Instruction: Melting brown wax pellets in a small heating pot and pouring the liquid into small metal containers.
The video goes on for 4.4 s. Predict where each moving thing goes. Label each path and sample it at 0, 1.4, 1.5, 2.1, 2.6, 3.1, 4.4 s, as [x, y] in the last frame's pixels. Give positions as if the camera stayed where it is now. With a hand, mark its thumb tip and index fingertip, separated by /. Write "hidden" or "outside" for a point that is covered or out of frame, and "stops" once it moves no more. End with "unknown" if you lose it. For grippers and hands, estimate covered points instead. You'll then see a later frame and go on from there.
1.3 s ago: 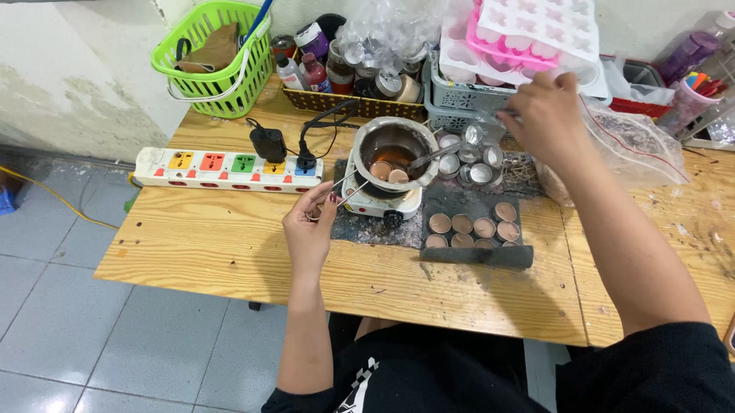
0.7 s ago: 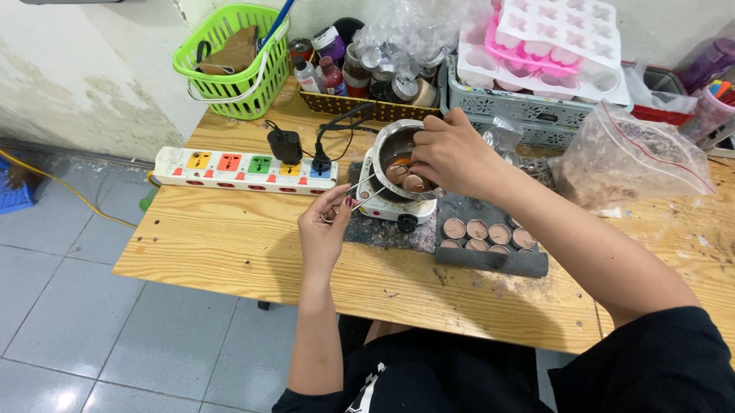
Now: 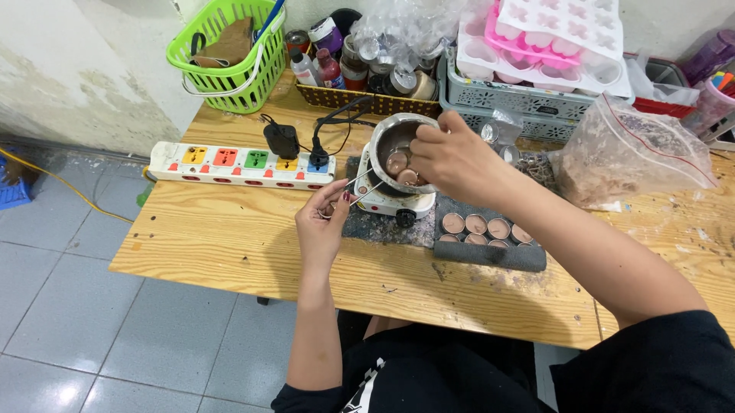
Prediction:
metal spoon: [446, 153] [446, 153] [446, 153] [446, 153] [446, 153] [446, 153] [441, 167]
metal tweezers: hidden [421, 157] [423, 165] [457, 195] [463, 190] [512, 139] hidden
empty aluminium tealight cup: [397, 162] [402, 161] [404, 168] [424, 174] [433, 170] [493, 132] hidden
left hand: [349, 197]/[346, 181] [350, 199]/[347, 180] [351, 196]/[347, 179] [349, 196]/[344, 178] [350, 194]/[346, 179] [350, 194]/[346, 180] [331, 197]/[340, 180]
right hand: [420, 171]/[427, 170] [427, 165]/[439, 162] [437, 181]/[446, 178] [460, 201]/[466, 200] [473, 197]/[480, 195] [523, 143]/[536, 144] [462, 167]/[455, 152]

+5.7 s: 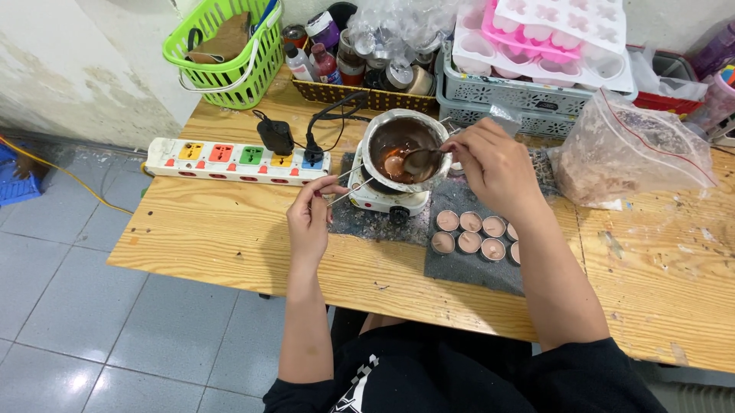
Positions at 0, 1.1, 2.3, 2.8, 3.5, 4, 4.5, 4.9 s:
metal spoon: [430, 157] [430, 149] [430, 149] [430, 149] [427, 150] [419, 150] [424, 140] [436, 145]
brown wax disc: [395, 168] [386, 147] [386, 147] [386, 147] [402, 153] [400, 155] [397, 157] [394, 159]
brown wax disc: [409, 151] [409, 151] [409, 151] [409, 151] [401, 166] [405, 162] [408, 157] [411, 153]
left hand: [322, 194]/[333, 178] [336, 207]/[299, 192] [335, 173]/[318, 156] [356, 188]/[326, 172] [326, 165]/[343, 169] stops
right hand: [454, 147]/[447, 146] [516, 240]/[523, 211] [515, 258]/[530, 226] [525, 246]/[538, 221] [454, 119]/[451, 131] [446, 136]/[442, 139] [451, 129]/[447, 129] [455, 126]/[452, 135]

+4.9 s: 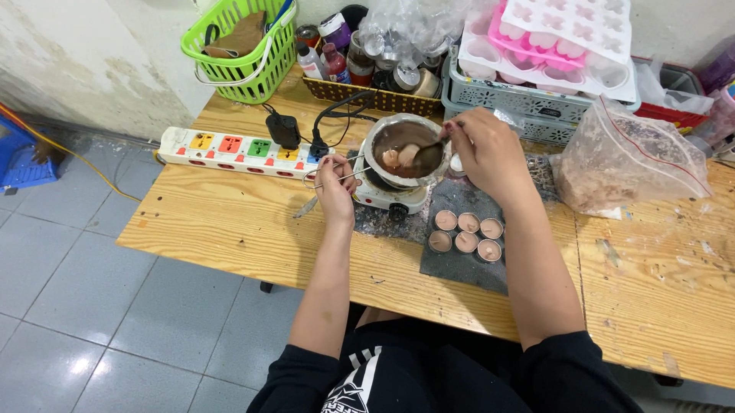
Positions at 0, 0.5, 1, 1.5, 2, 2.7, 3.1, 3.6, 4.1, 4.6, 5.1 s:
metal spoon: [434, 148] [421, 142] [431, 124] [437, 132] [430, 119] [466, 113] [457, 138] [456, 127] [450, 137] [462, 145] [475, 127]
brown wax disc: [390, 158] [389, 163] [405, 164] stops
left hand: [327, 160]/[343, 164] [342, 202]/[364, 175] [376, 183]/[389, 202] [380, 185]/[393, 205] [381, 182]/[393, 202] [362, 178]/[376, 194] [360, 176]/[377, 194] [362, 180]/[375, 196] [360, 179]/[376, 197] [378, 190]/[402, 201] [387, 195]/[413, 200]
right hand: [449, 128]/[446, 136] [451, 135]/[439, 128] [469, 131]/[435, 127] [457, 135]/[448, 125] [455, 129]/[446, 124] [521, 119]/[504, 114] [520, 146]/[506, 141] [512, 124]/[497, 121] [508, 129]/[494, 127] [511, 165]/[501, 160] [525, 153]/[515, 143]

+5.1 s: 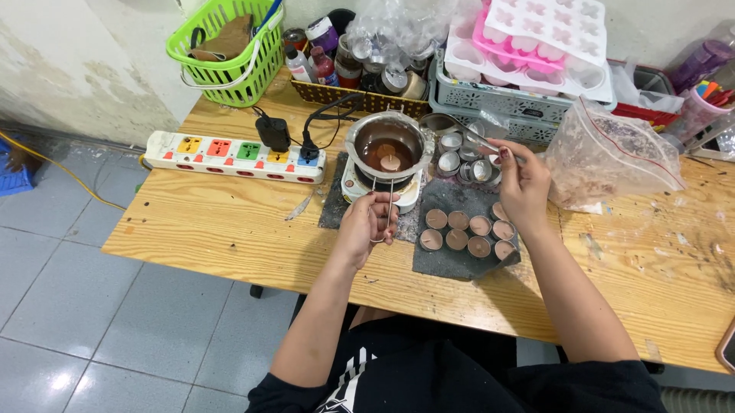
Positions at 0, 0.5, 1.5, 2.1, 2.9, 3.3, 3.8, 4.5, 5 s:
metal spoon: [455, 127] [433, 128] [417, 143] [408, 136] [374, 118] [373, 119] [440, 96] [425, 145] [439, 145]
left hand: [372, 195]/[397, 199] [384, 196]/[416, 197] [405, 194]/[426, 202] [404, 193]/[427, 200] [398, 193]/[420, 204] [394, 195]/[418, 206] [340, 179]/[355, 177] [321, 155]/[332, 160] [324, 160]/[333, 166]
right hand: [501, 150]/[492, 141] [483, 146]/[471, 137] [441, 139]/[432, 131] [430, 140]/[429, 138] [377, 80]/[389, 90] [375, 80]/[385, 88] [494, 87]/[479, 87] [486, 151]/[473, 147] [495, 159]/[484, 152]

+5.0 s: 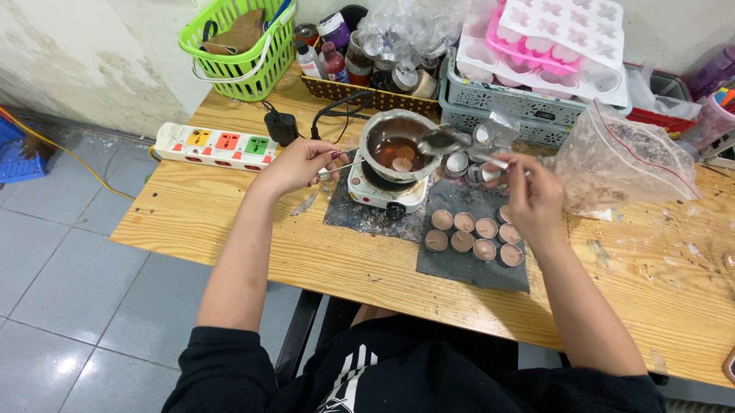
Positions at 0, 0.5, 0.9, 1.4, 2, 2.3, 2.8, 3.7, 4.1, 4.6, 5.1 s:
metal spoon: [455, 146] [463, 155] [443, 119] [417, 135] [443, 158] [433, 151] [380, 138] [419, 160] [419, 139] [410, 166] [412, 164]
brown wax disc: [402, 164] [402, 164] [402, 164] [402, 164] [402, 164] [402, 164] [402, 164] [381, 164] [403, 171] hidden hidden
brown wax disc: [405, 153] [405, 153] [405, 153] [405, 153] [405, 153] [405, 153] [405, 153] [391, 156] [386, 162] hidden hidden
left hand: [336, 156]/[346, 163] [341, 169]/[354, 173] [336, 169]/[350, 171] [333, 161]/[344, 164] [346, 176]/[360, 179] [340, 176]/[354, 176] [317, 150]/[333, 147] [326, 175]/[339, 167] [338, 185]/[340, 170] [346, 197]/[336, 173] [346, 200]/[339, 174]
right hand: [513, 162]/[501, 154] [500, 192]/[492, 181] [498, 144]/[486, 130] [438, 141]/[431, 132] [468, 178]/[470, 174] [473, 156]/[467, 154] [400, 128]/[395, 123] [433, 139]/[424, 153] [455, 131]/[447, 130] [432, 159]/[421, 157] [437, 152]/[428, 154]

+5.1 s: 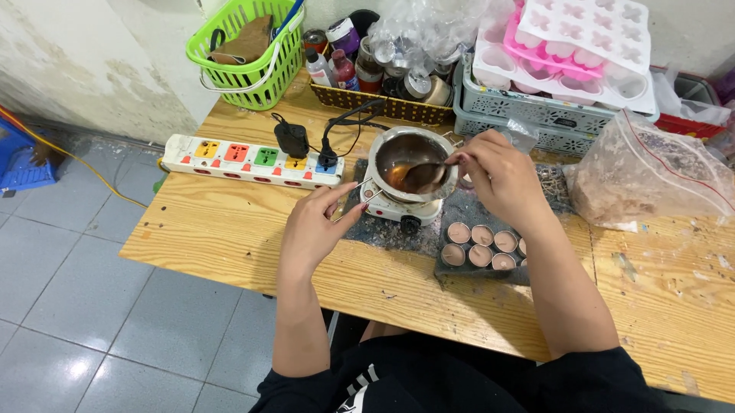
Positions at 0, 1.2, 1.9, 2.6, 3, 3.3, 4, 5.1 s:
metal spoon: [433, 172] [433, 174] [431, 163] [440, 166] [440, 173] [416, 173] [443, 160] [428, 175]
right hand: [460, 159]/[449, 161] [461, 157]/[450, 163] [451, 157]/[445, 153] [466, 153]/[458, 155] [462, 160]/[456, 161] [444, 180]/[437, 167] [466, 159]/[463, 153] [458, 167]/[447, 167]

